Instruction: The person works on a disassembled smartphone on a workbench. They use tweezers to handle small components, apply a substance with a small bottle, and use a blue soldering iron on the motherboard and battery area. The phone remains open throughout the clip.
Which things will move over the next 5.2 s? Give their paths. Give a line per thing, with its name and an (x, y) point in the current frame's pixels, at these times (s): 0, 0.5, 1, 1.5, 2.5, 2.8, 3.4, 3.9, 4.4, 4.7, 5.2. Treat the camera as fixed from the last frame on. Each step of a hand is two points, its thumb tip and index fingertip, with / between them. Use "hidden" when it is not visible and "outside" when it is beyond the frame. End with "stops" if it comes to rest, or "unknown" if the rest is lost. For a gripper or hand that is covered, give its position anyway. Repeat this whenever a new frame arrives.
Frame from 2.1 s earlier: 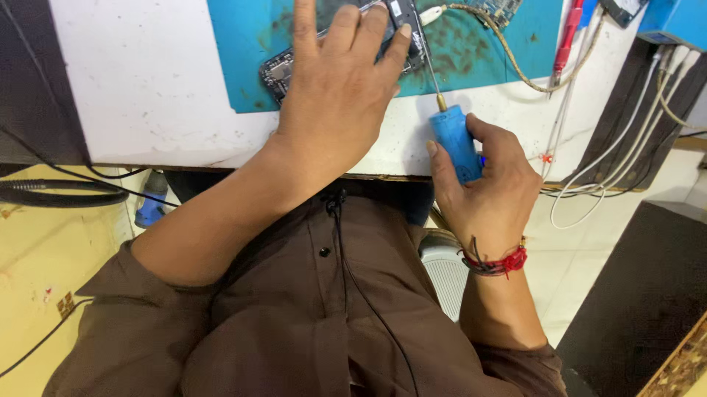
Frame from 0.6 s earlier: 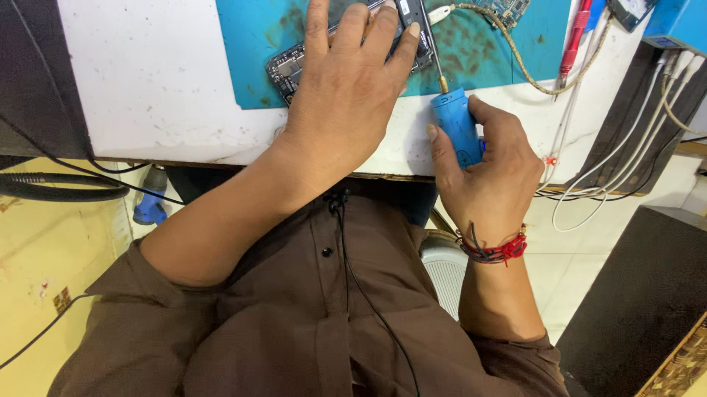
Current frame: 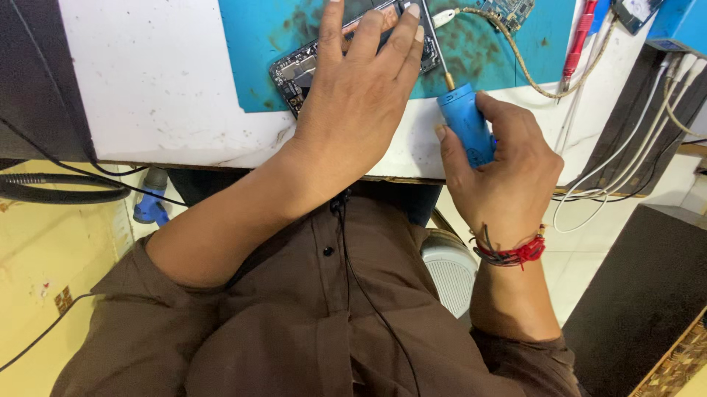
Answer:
blue handheld tool with thin metal tip: (465, 121) (470, 119) (473, 114) (483, 104) (482, 104) (477, 105) (486, 103) (481, 101) stops
opened smartphone with exposed battery: (353, 51) (354, 54) (356, 55) (355, 56) (356, 56) (358, 56) (366, 63) stops
left hand: (386, 89)/(407, 29) (392, 90)/(407, 33) (390, 89)/(410, 32) (393, 88)/(410, 33) (393, 87)/(410, 33) (395, 87)/(410, 38) (334, 128)/(286, 46) (335, 128)/(292, 51) stops
right hand: (445, 131)/(478, 106) (450, 130)/(484, 102) (452, 127)/(486, 93) (465, 123)/(496, 81) (462, 125)/(494, 81) (461, 126)/(490, 83) (473, 123)/(500, 82) (469, 121)/(497, 78) (468, 120)/(495, 80) stops

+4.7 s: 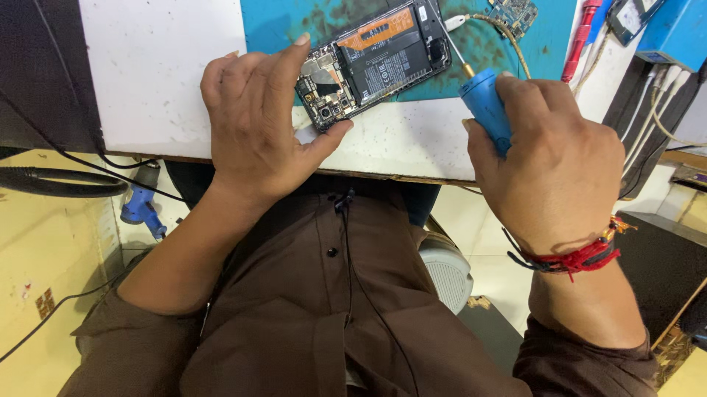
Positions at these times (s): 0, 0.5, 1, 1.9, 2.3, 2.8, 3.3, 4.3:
blue handheld tool with thin metal tip: (485, 105) (483, 106) (475, 107) (433, 126) (402, 140) (375, 152) (371, 165) (374, 168)
left hand: (339, 127)/(296, 52) (340, 128)/(296, 54) (341, 128)/(296, 53) (342, 130)/(298, 54) (343, 131)/(285, 50) (343, 139)/(271, 50) (338, 144)/(267, 42) (341, 136)/(255, 20)
right hand: (472, 125)/(501, 85) (470, 126)/(498, 83) (462, 126)/(491, 84) (426, 147)/(447, 102) (397, 162)/(415, 117) (376, 177)/(387, 128) (363, 185)/(380, 142) (365, 187)/(381, 145)

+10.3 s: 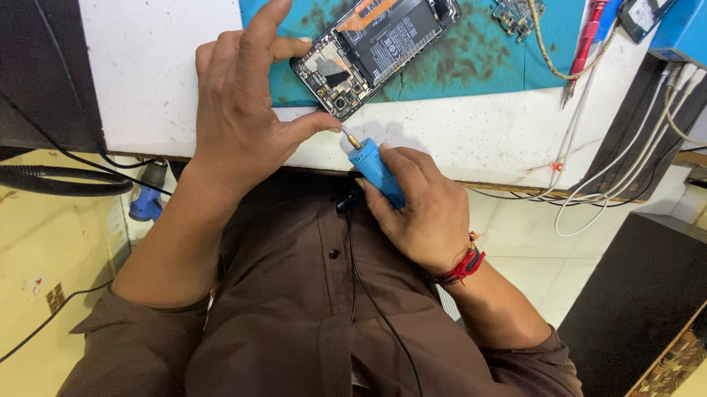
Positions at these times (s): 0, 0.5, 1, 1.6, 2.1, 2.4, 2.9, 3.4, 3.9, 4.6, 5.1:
blue handheld tool with thin metal tip: (376, 170) (373, 168) (387, 192) (395, 218) (405, 211) (444, 193) (424, 118) (390, 54) (466, 149) (468, 170) (459, 131)
opened smartphone with exposed battery: (376, 46) (376, 46) (374, 42) (374, 42) (374, 42) (374, 42) (374, 42) (335, 24) (353, 23) (349, 23) (341, 10)
left hand: (337, 136)/(280, 14) (340, 135)/(282, 14) (310, 153)/(304, 114) (270, 195)/(231, 183) (261, 178)/(220, 170) (228, 97)/(210, 74) (344, 133)/(305, 47) (343, 120)/(339, 108) (380, 125)/(369, 62) (381, 120)/(368, 56) (401, 126)/(388, 23)
right hand: (364, 185)/(383, 149) (363, 183)/(381, 146) (377, 210)/(392, 170) (394, 232)/(404, 205) (406, 223)/(419, 196) (426, 195)/(458, 174) (426, 96)/(419, 73) outside (440, 158)/(473, 123) (447, 177)/(484, 154) (432, 143)/(474, 114)

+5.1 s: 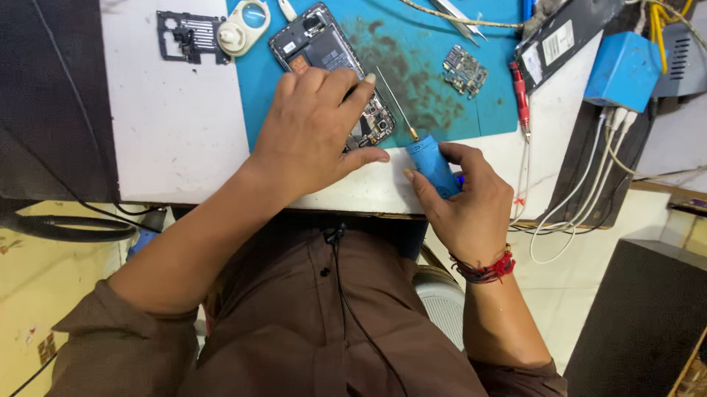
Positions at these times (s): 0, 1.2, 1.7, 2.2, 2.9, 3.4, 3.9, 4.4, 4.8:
blue handheld tool with thin metal tip: (433, 165) (423, 161) (420, 160) (418, 159) (419, 160) (418, 160) (417, 160) (415, 154) (410, 142)
left hand: (384, 162)/(368, 84) (385, 144)/(363, 79) (386, 145)/(363, 80) (386, 145)/(363, 81) (385, 144)/(362, 81) (385, 144)/(362, 81) (385, 146)/(362, 81) (386, 145)/(362, 81) (383, 144)/(352, 74)
right hand: (412, 176)/(444, 151) (405, 171)/(430, 146) (404, 170)/(428, 143) (401, 169)/(428, 141) (400, 169)/(427, 141) (400, 171)/(426, 142) (399, 169)/(425, 141) (396, 164)/(423, 137) (391, 155)/(417, 125)

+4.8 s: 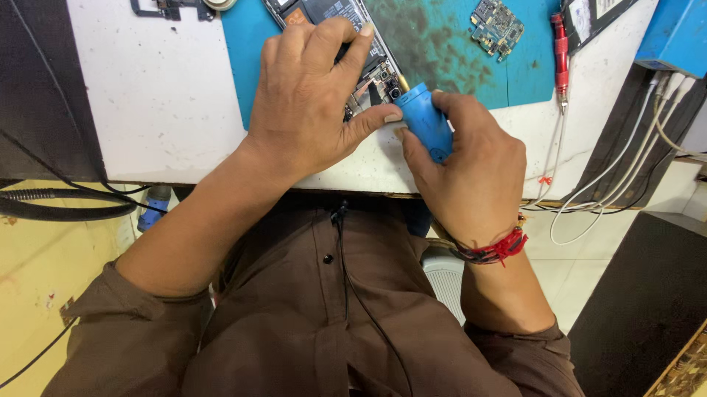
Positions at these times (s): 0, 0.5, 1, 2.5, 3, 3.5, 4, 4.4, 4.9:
blue handheld tool with thin metal tip: (425, 119) (421, 114) (421, 114) (415, 98) (413, 94) (410, 90) (407, 85) (404, 78) (403, 76)
left hand: (394, 122)/(359, 36) (394, 119)/(352, 29) (392, 119)/(353, 31) (394, 113)/(354, 26) (391, 112)/(353, 25) (387, 107)/(351, 22) (338, 68)/(337, 8) stops
right hand: (402, 134)/(435, 99) (399, 130)/(432, 94) (397, 128)/(431, 92) (395, 117)/(428, 78) (394, 113)/(424, 75) (391, 110)/(422, 73) (387, 104)/(420, 67) (388, 101)/(420, 68) (386, 98)/(417, 64)

